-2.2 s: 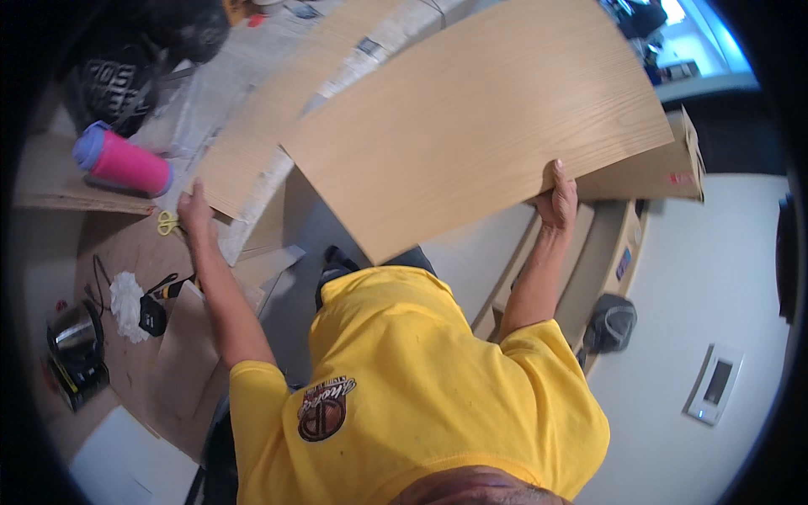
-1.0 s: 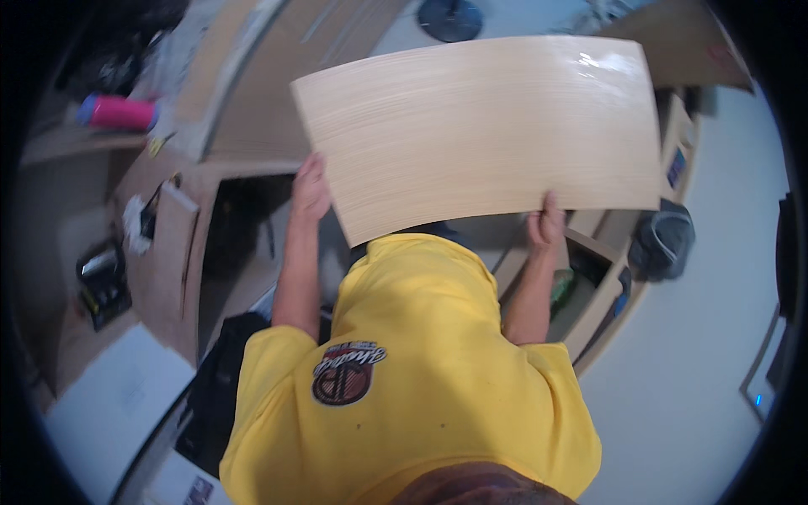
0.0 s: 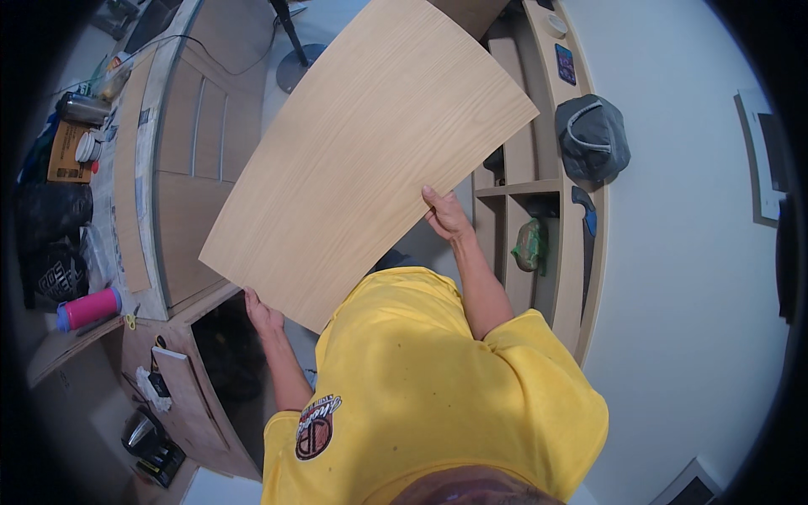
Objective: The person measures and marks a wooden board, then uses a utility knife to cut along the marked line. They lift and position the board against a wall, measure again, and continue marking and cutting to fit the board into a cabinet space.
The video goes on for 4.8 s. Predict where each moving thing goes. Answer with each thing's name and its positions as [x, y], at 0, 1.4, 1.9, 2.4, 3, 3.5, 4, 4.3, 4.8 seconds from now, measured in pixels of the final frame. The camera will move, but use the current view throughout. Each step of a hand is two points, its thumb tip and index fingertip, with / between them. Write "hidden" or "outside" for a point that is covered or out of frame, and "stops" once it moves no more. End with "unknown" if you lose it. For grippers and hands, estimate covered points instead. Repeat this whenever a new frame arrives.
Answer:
large wood-grain laminate sheet: [366, 158] [348, 141] [305, 130] [329, 274] [326, 266] [257, 299] [240, 314] [184, 333] [179, 323]
small plywood board: [187, 398] [187, 398] [187, 398] [192, 396] [196, 405] [203, 451] [220, 459] stops
crumpled paper scrap: hidden hidden hidden [195, 356] [195, 356] [195, 356] [195, 356] [195, 356] [201, 309]
left hand: [248, 286]/[251, 275] [276, 265]/[275, 255] [273, 317]/[271, 308] [208, 398]/[169, 388] [191, 393]/[174, 386] [193, 463]/[190, 458] [224, 417]/[209, 406] [263, 364]/[245, 338] [209, 368]/[189, 352]
right hand: [423, 188]/[418, 175] [440, 139]/[439, 122] [378, 174]/[385, 151] [316, 238]/[302, 226] [358, 268]/[357, 259] [343, 313]/[323, 303] [323, 327]/[295, 317] [276, 357]/[252, 355] [218, 289]/[202, 259]

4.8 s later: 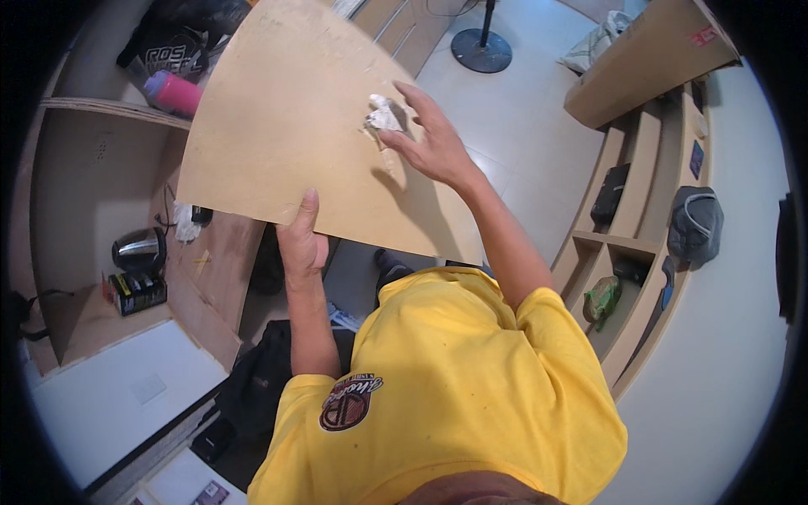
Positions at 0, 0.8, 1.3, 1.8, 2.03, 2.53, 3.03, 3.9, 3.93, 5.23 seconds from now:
large wood-grain laminate sheet: [316, 133] [310, 144] [316, 189] [419, 146] [436, 145] [493, 31] outside outside outside [153, 101]
left hand: [312, 192]/[295, 169] [323, 224]/[304, 203] [291, 270]/[276, 253] [391, 208]/[384, 195] [387, 198]/[376, 182] [378, 214]/[364, 205] [297, 202]/[284, 175] [399, 39]/[328, 1] [402, 47]/[328, 11] [254, 133]/[227, 128]
right hand: [391, 125]/[398, 91] [496, 179]/[500, 160] [398, 129]/[417, 93] [512, 132]/[503, 129] [541, 167]/[533, 149] [653, 80]/[645, 56] outside unknown

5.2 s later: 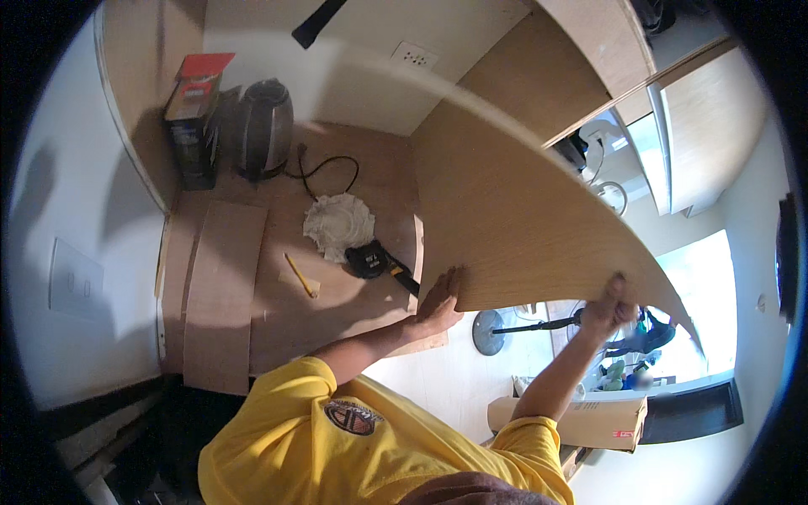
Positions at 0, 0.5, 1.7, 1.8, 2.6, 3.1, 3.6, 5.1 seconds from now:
large wood-grain laminate sheet: [524, 221] [515, 129] [519, 150] [507, 158] [479, 141] [484, 137] [489, 135] [507, 138]
left hand: [461, 299]/[460, 269] [429, 231]/[432, 208] [360, 219]/[374, 202] [332, 210]/[348, 192] [333, 223]/[343, 203] [369, 225]/[382, 203] [423, 185]/[429, 168] [536, 27]/[523, 12]
right hand: [614, 285]/[613, 275] [565, 129]/[561, 130] [586, 150]/[587, 142] [586, 174]/[584, 167] [563, 129]/[588, 122] [566, 126]/[585, 113] [571, 114]/[590, 103] [610, 101]/[622, 115]

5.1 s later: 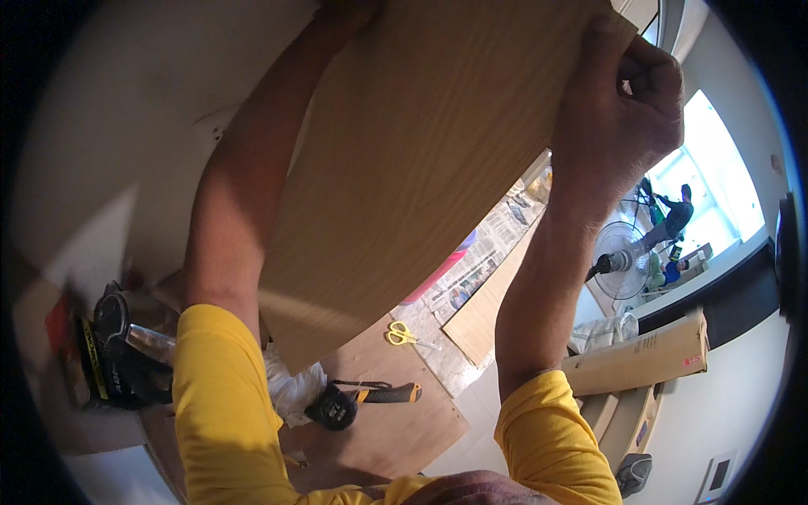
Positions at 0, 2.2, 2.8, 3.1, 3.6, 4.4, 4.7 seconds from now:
large wood-grain laminate sheet: [417, 170] hidden [434, 194] [455, 149] [436, 172] [467, 166] [371, 161]
yellow pencil: [294, 460] [294, 460] [325, 445] [307, 337] outside outside hidden
right hand: [591, 18]/[618, 39] [370, 432]/[363, 426] [333, 443]/[318, 435] [413, 312]/[427, 280] outside outside outside

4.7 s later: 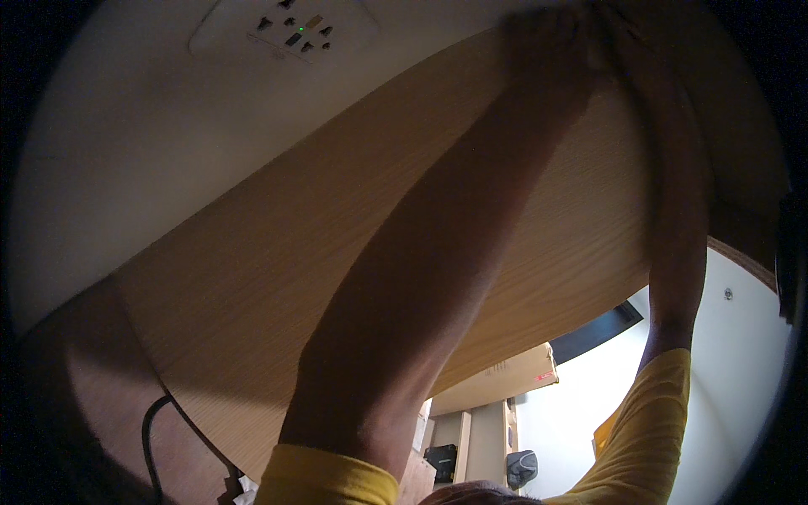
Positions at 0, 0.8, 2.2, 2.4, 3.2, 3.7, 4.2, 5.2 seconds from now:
large wood-grain laminate sheet: [366, 202] [402, 264] [454, 227] [452, 228] [445, 235] [445, 238] [445, 240] [457, 238]
yellow pencil: hidden hidden [657, 43] [656, 45] [658, 47] [657, 45] [658, 48] [600, 126]
left hand: [603, 70]/[576, 6] [425, 161]/[399, 107] [406, 175]/[380, 118] unknown
right hand: [607, 9]/[608, 8] [632, 44]/[630, 39] [620, 26]/[621, 28] [622, 24]/[623, 25] [622, 31]/[628, 38] [621, 27]/[621, 37] [631, 44]/[623, 28] [584, 90]/[583, 63]

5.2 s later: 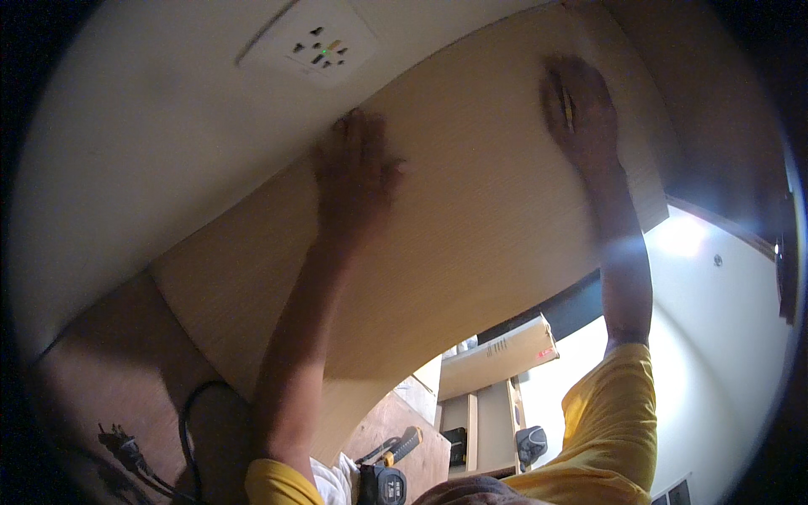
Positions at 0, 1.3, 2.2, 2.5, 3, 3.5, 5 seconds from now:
large wood-grain laminate sheet: [448, 215] [486, 232] [521, 223] [526, 226] [502, 175] [473, 176] [442, 201]
yellow pencil: [567, 107] [597, 185] [667, 256] [667, 251] [666, 256] [673, 253] [677, 259]
left hand: [397, 164]/[375, 119] [576, 90]/[561, 42] [604, 120]/[560, 21] [607, 124]/[591, 60] [646, 205]/[657, 189] [646, 209]/[653, 188] [638, 217]/[658, 179]
right hand: [552, 77]/[550, 53] [592, 158]/[599, 127] [659, 217]/[663, 215] [659, 213]/[663, 206] [664, 221]/[666, 217] stops

